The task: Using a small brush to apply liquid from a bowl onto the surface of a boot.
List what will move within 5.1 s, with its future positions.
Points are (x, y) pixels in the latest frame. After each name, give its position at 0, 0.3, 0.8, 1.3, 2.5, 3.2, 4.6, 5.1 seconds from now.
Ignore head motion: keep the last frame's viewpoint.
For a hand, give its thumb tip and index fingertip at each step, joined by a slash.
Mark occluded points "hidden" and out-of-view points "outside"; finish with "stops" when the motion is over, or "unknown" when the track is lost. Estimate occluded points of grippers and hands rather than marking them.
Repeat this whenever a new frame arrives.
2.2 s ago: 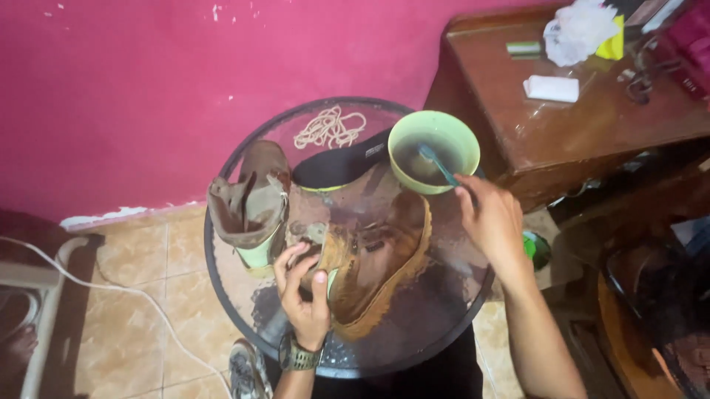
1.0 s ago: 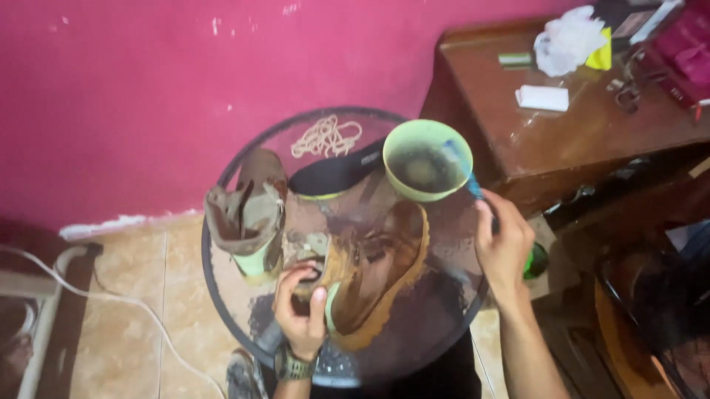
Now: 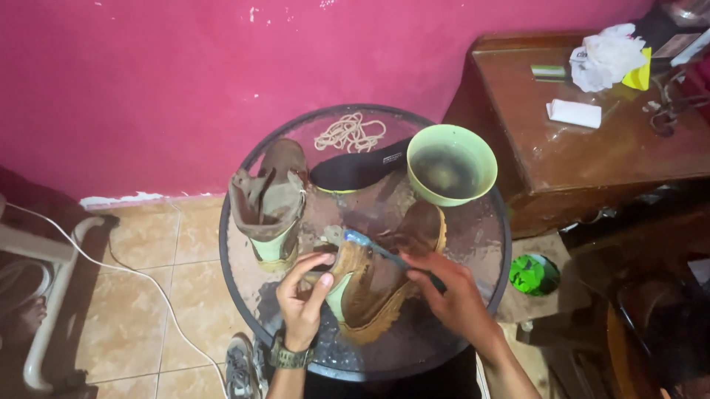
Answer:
blue toothbrush: (394, 259) (389, 277) (399, 272) (396, 261) (381, 308) (399, 309) (415, 285) (421, 285)
left hand: (330, 273)/(330, 256) (345, 285)/(346, 264) (348, 288)/(351, 246) (348, 290)/(349, 242) (337, 291)/(335, 245) (336, 289)/(331, 248) (347, 294)/(343, 250) (348, 295)/(343, 251)
right hand: (409, 276)/(401, 256) (406, 293)/(398, 277) (418, 292)/(409, 277) (410, 284)/(405, 270) (402, 324)/(392, 311) (416, 323)/(407, 309) (431, 305)/(425, 297) (434, 307)/(430, 290)

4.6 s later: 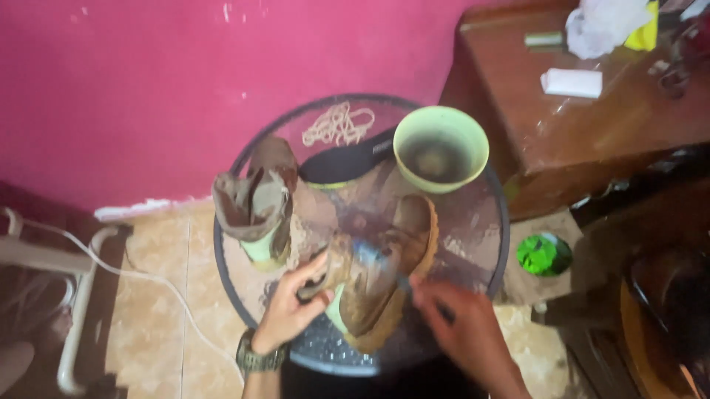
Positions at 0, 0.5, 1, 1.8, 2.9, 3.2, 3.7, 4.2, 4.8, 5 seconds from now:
blue toothbrush: (402, 282) (407, 282) (403, 282) (407, 265) (401, 289) (387, 312) (404, 285) (398, 283) (392, 296) (397, 282)
right hand: (417, 301)/(412, 293) (421, 303)/(417, 285) (422, 306)/(414, 283) (420, 283)/(415, 267) (416, 303)/(415, 303) (414, 313)/(396, 309) (431, 294)/(413, 279) (424, 278)/(407, 273) (431, 293)/(402, 286) (432, 283)/(410, 274)

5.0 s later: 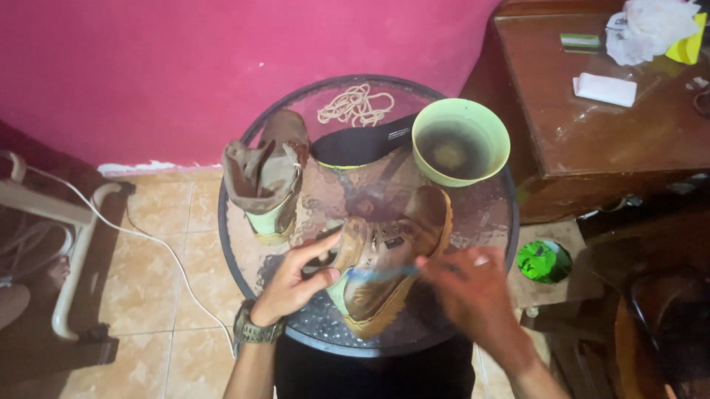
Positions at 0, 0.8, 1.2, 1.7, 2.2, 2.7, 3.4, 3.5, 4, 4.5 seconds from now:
blue toothbrush: (405, 270) (398, 300) (412, 280) (434, 264) (426, 263) (423, 271) (422, 272) (411, 286) (448, 258) (438, 263)
right hand: (440, 275)/(419, 263) (426, 299)/(407, 291) (440, 278)/(426, 272) (464, 270)/(449, 251) (451, 265)/(439, 251) (448, 281)/(438, 262) (447, 278)/(438, 268) (438, 287)/(418, 278) (464, 273)/(457, 253) (463, 271)/(454, 256)

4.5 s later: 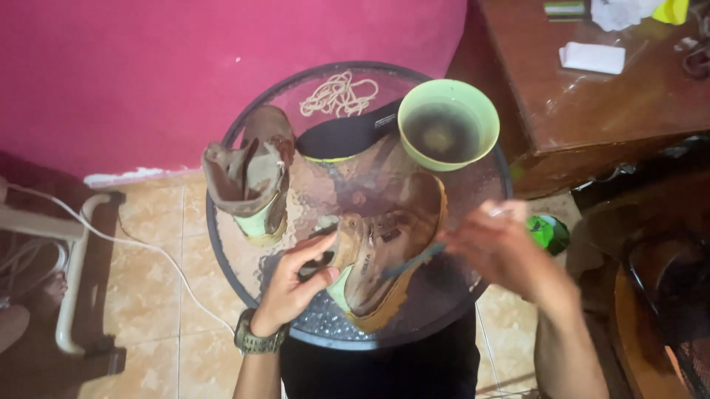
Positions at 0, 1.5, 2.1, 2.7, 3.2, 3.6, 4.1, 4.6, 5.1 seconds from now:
blue toothbrush: (430, 252) (409, 277) (401, 286) (417, 264) (415, 268) (430, 244) (436, 245) (429, 247) (427, 247)
right hand: (456, 258)/(446, 243) (430, 285)/(417, 269) (411, 284)/(408, 282) (442, 267)/(427, 261) (430, 273)/(426, 265) (445, 257)/(437, 235) (451, 251)/(447, 245) (442, 255)/(438, 254) (439, 256)/(439, 250)

